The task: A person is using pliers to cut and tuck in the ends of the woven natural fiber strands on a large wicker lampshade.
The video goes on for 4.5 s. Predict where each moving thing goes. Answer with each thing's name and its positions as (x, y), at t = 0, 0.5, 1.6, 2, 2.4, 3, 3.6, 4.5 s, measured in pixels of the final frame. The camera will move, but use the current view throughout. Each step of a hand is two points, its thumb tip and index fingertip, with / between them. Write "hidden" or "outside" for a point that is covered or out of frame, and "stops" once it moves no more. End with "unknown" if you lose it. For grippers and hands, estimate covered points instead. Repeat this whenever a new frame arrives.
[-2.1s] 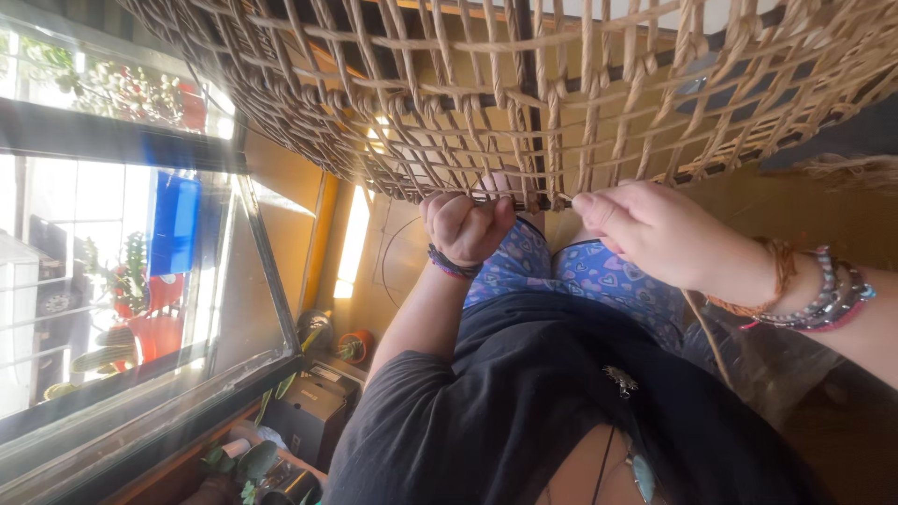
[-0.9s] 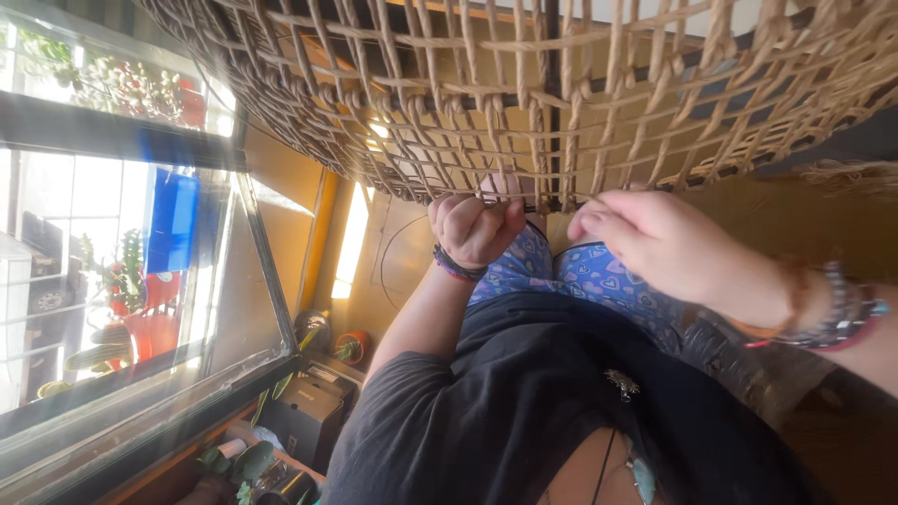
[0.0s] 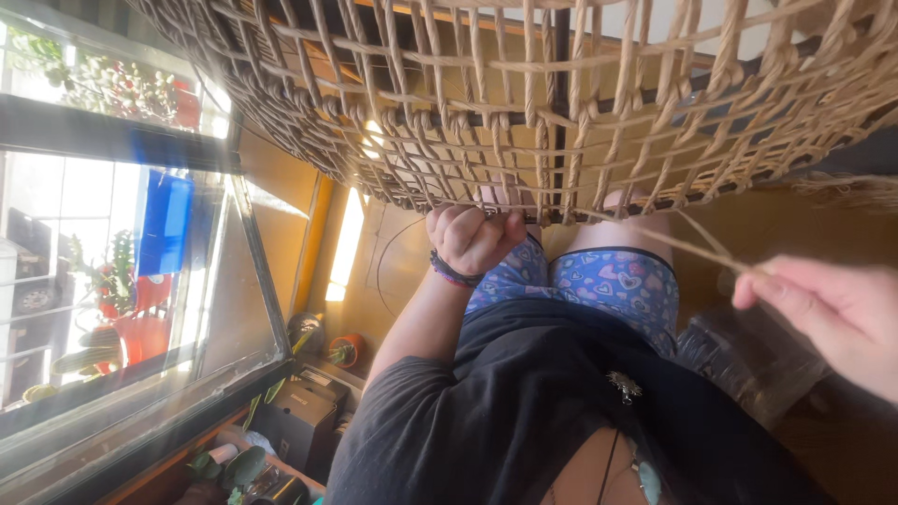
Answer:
large wicker lampshade: (533, 95) (530, 89) (540, 102) (548, 82) (623, 32) (658, 49) (660, 86) (671, 115)
long tan fiber strand: (695, 248) (647, 235) (665, 326) (612, 211) (636, 214) (572, 188) (634, 207) (587, 205)
left hand: (517, 215)/(497, 225) (515, 215)/(497, 225) (532, 219)/(499, 210) (507, 244)/(501, 227) (458, 217)/(454, 210) (426, 203)/(444, 178) (415, 220)/(441, 206) (422, 218)/(448, 193)
right hand: (765, 288)/(735, 313) (700, 258)/(692, 287) (597, 277)/(566, 264) (676, 261)/(608, 247) (670, 213)/(639, 215) (564, 184)/(602, 213) (653, 224)/(669, 260) (588, 198)/(636, 233)

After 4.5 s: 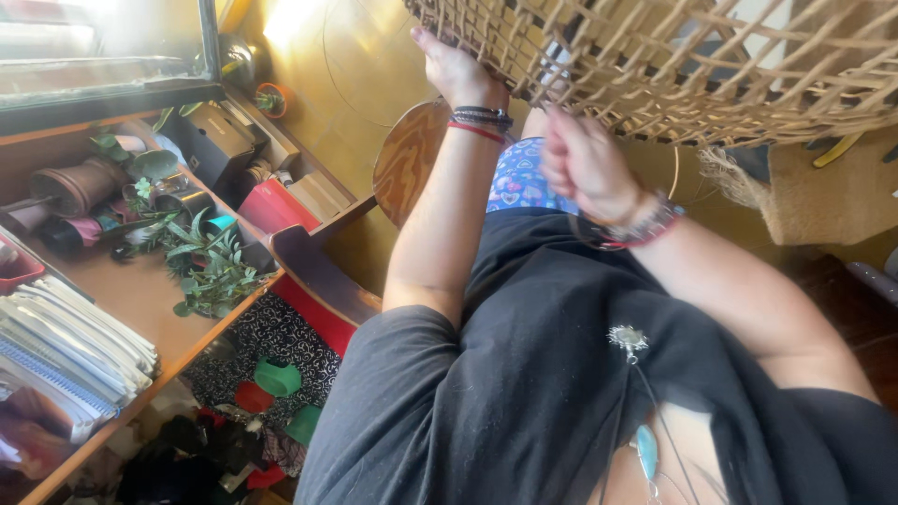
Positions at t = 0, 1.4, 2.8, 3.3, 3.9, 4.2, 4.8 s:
large wicker lampshade: (659, 63) (655, 49) (657, 43) (655, 38) (655, 41) (656, 34) (657, 30)
long tan fiber strand: (550, 112) (600, 158) (553, 111) (580, 222) (569, 219) (608, 159) (610, 164)
left hand: (415, 33)/(450, 18) (417, 35)/(455, 19) (412, 35)/(449, 24) (410, 35)/(443, 19) (409, 33)/(451, 41) (415, 38)/(460, 35) (415, 38)/(459, 39)
right hand: (554, 108)/(567, 153) (618, 185)/(638, 228) (551, 110)/(563, 156) (542, 96)/(558, 137) (539, 94)/(557, 138) (614, 187)/(638, 220) (624, 192)/(644, 228)

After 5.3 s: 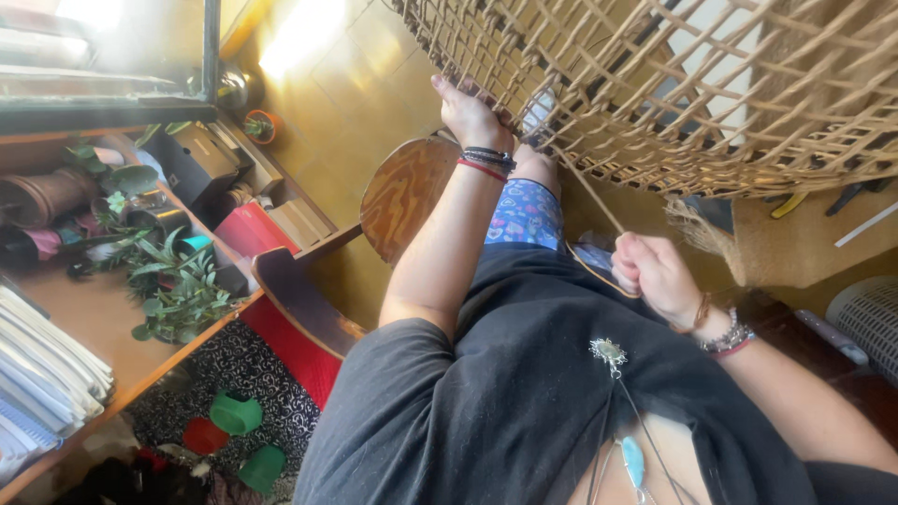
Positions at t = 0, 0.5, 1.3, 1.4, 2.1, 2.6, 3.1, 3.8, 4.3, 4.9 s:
large wicker lampshade: (648, 88) (655, 82) (659, 96) (659, 98) (658, 104) (656, 104) (659, 96) (652, 96) stops
long tan fiber strand: (600, 205) (589, 192) (587, 268) (586, 265) (549, 147) (594, 192) (600, 210) (593, 182) (602, 202) (596, 194)
right hand: (626, 236)/(638, 272) (610, 221)/(625, 259) (584, 179)/(583, 198) (552, 154)/(556, 187) (538, 164)/(541, 178) (600, 220)/(597, 246) (628, 246)/(637, 285) (596, 212)/(601, 235) (620, 237)/(623, 268) (617, 223)/(632, 264)

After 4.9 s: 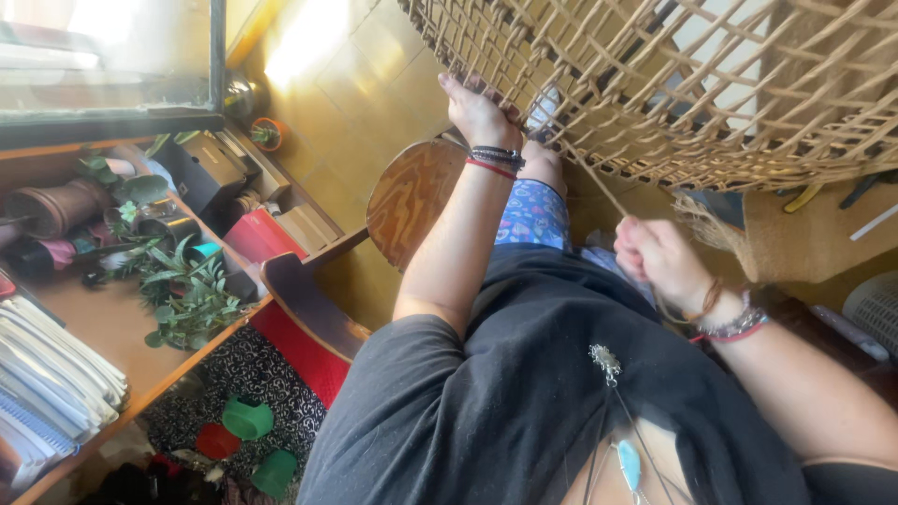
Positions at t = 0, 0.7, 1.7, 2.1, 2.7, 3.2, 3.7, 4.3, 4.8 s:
long tan fiber strand: (605, 191) (594, 175) (596, 268) (572, 156) (594, 176) (603, 194) (590, 185) (589, 180) (577, 269)
right hand: (627, 220)/(643, 261) (592, 206)/(602, 222) (566, 139)/(575, 184) (569, 171)/(568, 193) (588, 200)/(602, 223) (629, 223)/(646, 258) (608, 202)/(622, 242) (604, 199)/(617, 238) (567, 133)/(576, 175)

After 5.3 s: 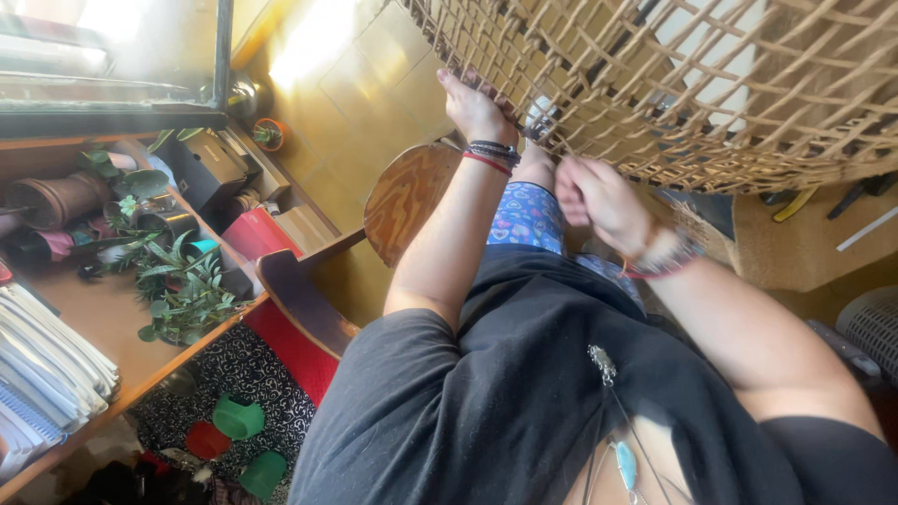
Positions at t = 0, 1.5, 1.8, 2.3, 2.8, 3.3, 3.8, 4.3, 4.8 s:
large wicker lampshade: (657, 87) (665, 72) (666, 70) (667, 76) (665, 66) (662, 65) (664, 47) outside outside
long tan fiber strand: (567, 151) (583, 172) (577, 163) (613, 189) (590, 173) (566, 147) (590, 165) (553, 178) hidden
left hand: (436, 74)/(475, 75) (431, 67)/(471, 68) (432, 67)/(469, 70) (433, 64)/(471, 68) (434, 66)/(472, 70) (432, 61)/(470, 66) (453, 56)/(466, 53) (457, 102)/(466, 106) (361, 92)/(376, 87)
right hand: (564, 158)/(570, 188) (591, 184)/(601, 221) (575, 177)/(579, 203) (620, 208)/(637, 242) (615, 194)/(625, 234) (581, 154)/(595, 192) (599, 184)/(613, 189) (579, 167)/(588, 169) (424, 92)/(439, 94)

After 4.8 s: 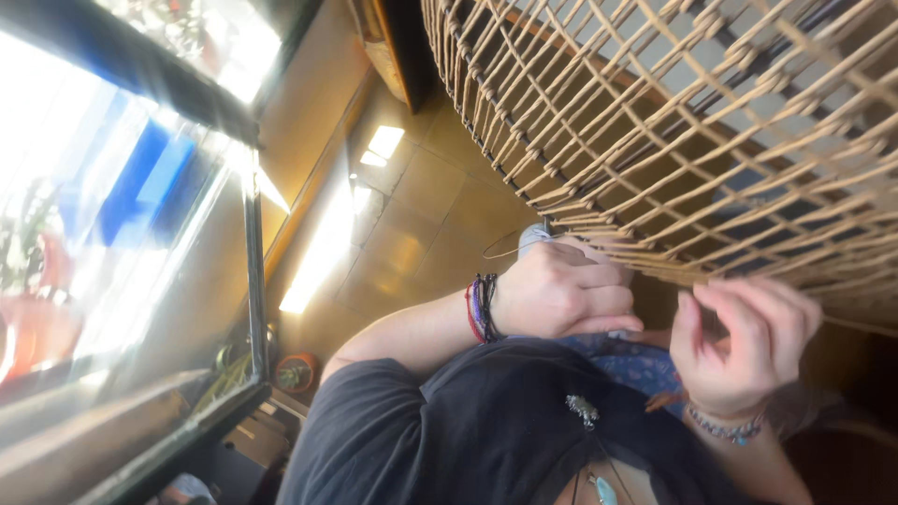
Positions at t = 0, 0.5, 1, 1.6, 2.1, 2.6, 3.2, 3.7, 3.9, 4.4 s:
large wicker lampshade: (673, 133) (611, 120) (633, 119) (654, 129) (675, 135) (684, 150) (695, 155) (697, 158) (703, 150) (735, 160)
left hand: (636, 329)/(613, 309) (505, 177)/(528, 159) (555, 106)/(572, 108) (553, 106)/(550, 126) (611, 130)/(601, 143) (591, 118)/(577, 143) (677, 197)/(680, 194) (660, 192)/(672, 205) (681, 181)/(701, 192) (818, 241)/(817, 247)
right hand: (690, 294)/(702, 288) (681, 232)/(699, 230) (701, 217)/(711, 230) (692, 225)/(700, 240) (724, 234)/(733, 237) (726, 227)/(725, 240) (776, 250)/(768, 255) (759, 243)/(762, 272) (804, 276)/(811, 265) (896, 275)/outside

